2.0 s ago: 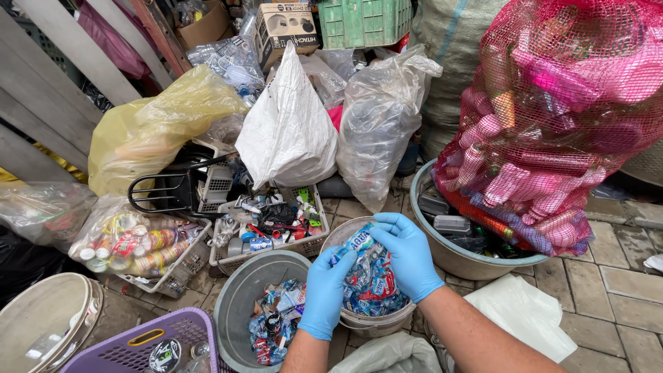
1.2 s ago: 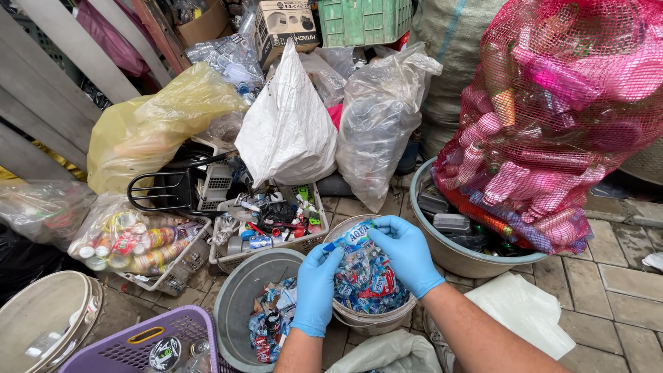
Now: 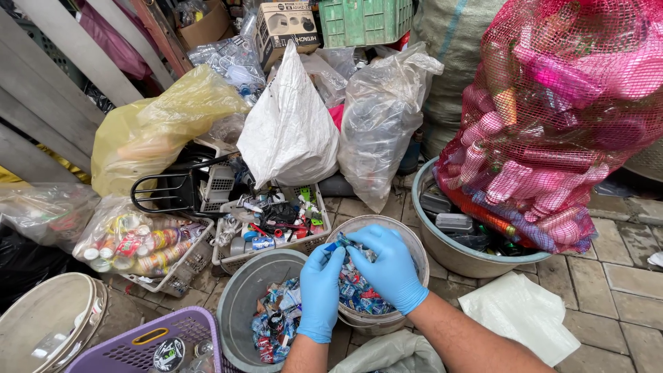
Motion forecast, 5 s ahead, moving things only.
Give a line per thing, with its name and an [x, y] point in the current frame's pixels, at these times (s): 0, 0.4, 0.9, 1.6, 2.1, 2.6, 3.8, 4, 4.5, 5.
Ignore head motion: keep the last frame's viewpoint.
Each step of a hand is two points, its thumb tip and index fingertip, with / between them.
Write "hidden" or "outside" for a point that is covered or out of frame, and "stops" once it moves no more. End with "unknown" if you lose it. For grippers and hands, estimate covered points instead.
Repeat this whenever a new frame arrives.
blue Aqua plastic bottle label: [338, 245] [337, 242] [338, 240] [347, 240] [347, 236] [345, 243] [343, 248] [351, 250] stops
left hand: [341, 249]/[345, 244] [336, 248]/[339, 238] [327, 244]/[340, 235] [342, 250]/[344, 240] stops
right hand: [349, 247]/[346, 236] [348, 250]/[338, 236] [347, 248]/[340, 238] [354, 242]/[345, 234] [357, 241]/[352, 247] stops

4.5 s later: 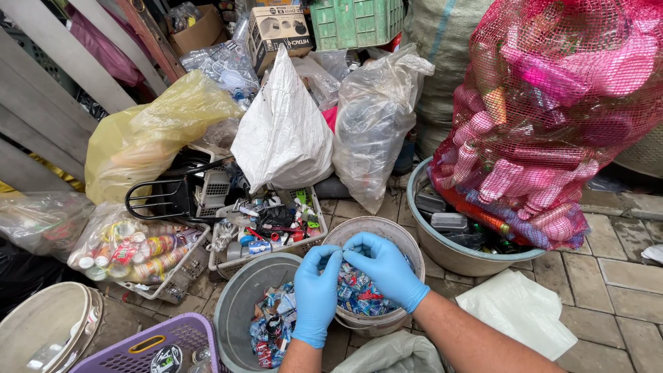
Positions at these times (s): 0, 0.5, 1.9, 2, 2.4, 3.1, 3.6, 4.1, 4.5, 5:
blue Aqua plastic bottle label: [343, 252] [342, 252] [342, 291] [345, 296] [376, 372] hidden hidden hidden hidden hidden
left hand: [339, 254]/[342, 251] [335, 254]/[338, 250] [346, 299]/[345, 309] [341, 307]/[342, 313] outside/[333, 370] [312, 335]/[318, 324] [313, 316]/[315, 305] [310, 306]/[314, 298] [315, 304]/[317, 297] [316, 310]/[315, 301]
right hand: [346, 254]/[344, 253] [346, 252]/[347, 250] [351, 288]/[352, 286] [352, 293]/[351, 291] [373, 356]/[374, 362] [351, 359]/[348, 367] [382, 278]/[382, 281] [374, 312]/[364, 310] [365, 309]/[363, 308] [363, 278]/[362, 273]

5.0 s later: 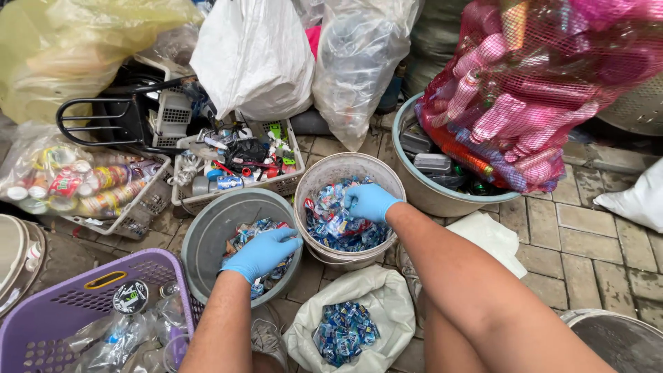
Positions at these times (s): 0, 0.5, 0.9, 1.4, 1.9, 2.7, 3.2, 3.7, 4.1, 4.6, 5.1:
blue and white plastic bottle label: [348, 206] [367, 198] [365, 209] [336, 199] [334, 195] [320, 192] [319, 189] [320, 189] [311, 188] [313, 193] [322, 197]
left hand: [301, 240]/[299, 232] [337, 232]/[336, 220] [362, 225]/[348, 197] [316, 188]/[320, 181] [316, 192]/[320, 184] [316, 183]/[314, 176] [314, 177]/[312, 171] [290, 181]/[299, 165] [318, 188]/[316, 181] [303, 187]/[305, 182] [315, 192]/[321, 182]
right hand: [349, 211]/[348, 206] [366, 193]/[372, 174] [354, 188]/[356, 180] [350, 205]/[345, 196] [350, 181]/[351, 181] [328, 200]/[330, 198] [325, 197]/[329, 198] [329, 201]/[330, 181] [325, 206]/[325, 182] [328, 207]/[327, 186] [322, 207]/[321, 200]

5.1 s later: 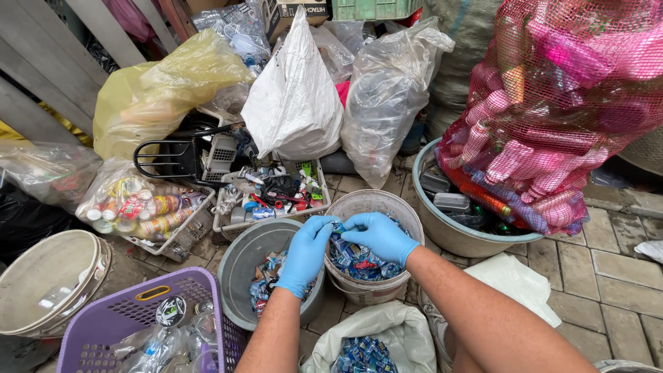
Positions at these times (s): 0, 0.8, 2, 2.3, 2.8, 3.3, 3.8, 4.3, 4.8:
blue and white plastic bottle label: [338, 227] [341, 215] [348, 213] [349, 211] [343, 213] [345, 222] stops
left hand: [331, 222]/[337, 214] [342, 215]/[338, 216] [344, 218]/[342, 212] [345, 221]/[343, 215] [344, 218]/[341, 209] [336, 218]/[343, 217] [338, 221]/[347, 222] [348, 222]/[346, 218] [344, 219]/[343, 216]
right hand: [338, 236]/[337, 230] [343, 227]/[344, 224] [348, 221]/[343, 216] [347, 220]/[345, 215] [348, 224]/[345, 220] [353, 214]/[343, 206] [346, 220]/[343, 213] [350, 221]/[345, 210] [344, 228]/[343, 217]

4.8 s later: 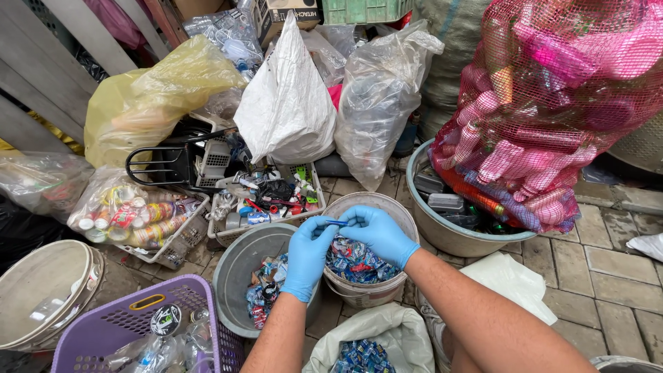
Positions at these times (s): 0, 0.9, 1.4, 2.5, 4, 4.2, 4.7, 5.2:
right hand: [337, 231]/[336, 221] [341, 222]/[338, 217] [340, 228]/[333, 221] [350, 216]/[340, 211] [344, 219]/[338, 221] [344, 225]/[338, 221] stops

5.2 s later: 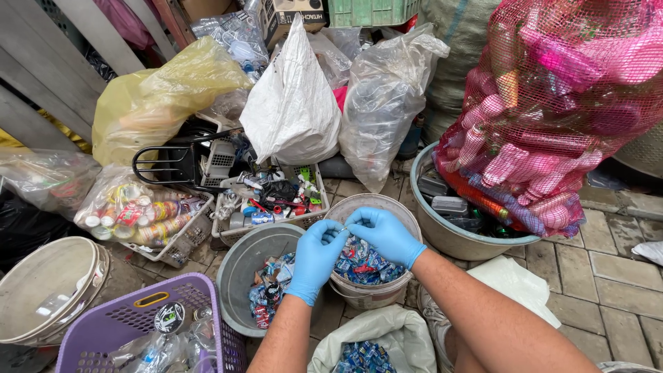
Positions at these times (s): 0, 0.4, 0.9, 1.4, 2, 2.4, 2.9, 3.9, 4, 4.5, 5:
red plastic bottle label: hidden hidden hidden [327, 242] [327, 242] [327, 242] [329, 243] [359, 237] [363, 249] [369, 226] [345, 226]
left hand: [348, 231]/[344, 231] [342, 233]/[343, 235] [341, 247]/[341, 251] [330, 260]/[329, 258] [333, 258]/[333, 254] [319, 255]/[319, 254] [316, 257]/[318, 257] [348, 260]/[346, 240] [348, 261]/[351, 253] [343, 249]/[347, 259] [345, 234]/[353, 230]
right hand: [347, 227]/[343, 226] [349, 230]/[347, 231] [351, 242]/[356, 244] [347, 298]/[352, 297] [338, 336]/[340, 331] [326, 269]/[325, 274] [336, 251]/[329, 250] [370, 232]/[361, 225] [384, 238]/[376, 230] [398, 206]/[405, 182] [357, 237]/[347, 229]

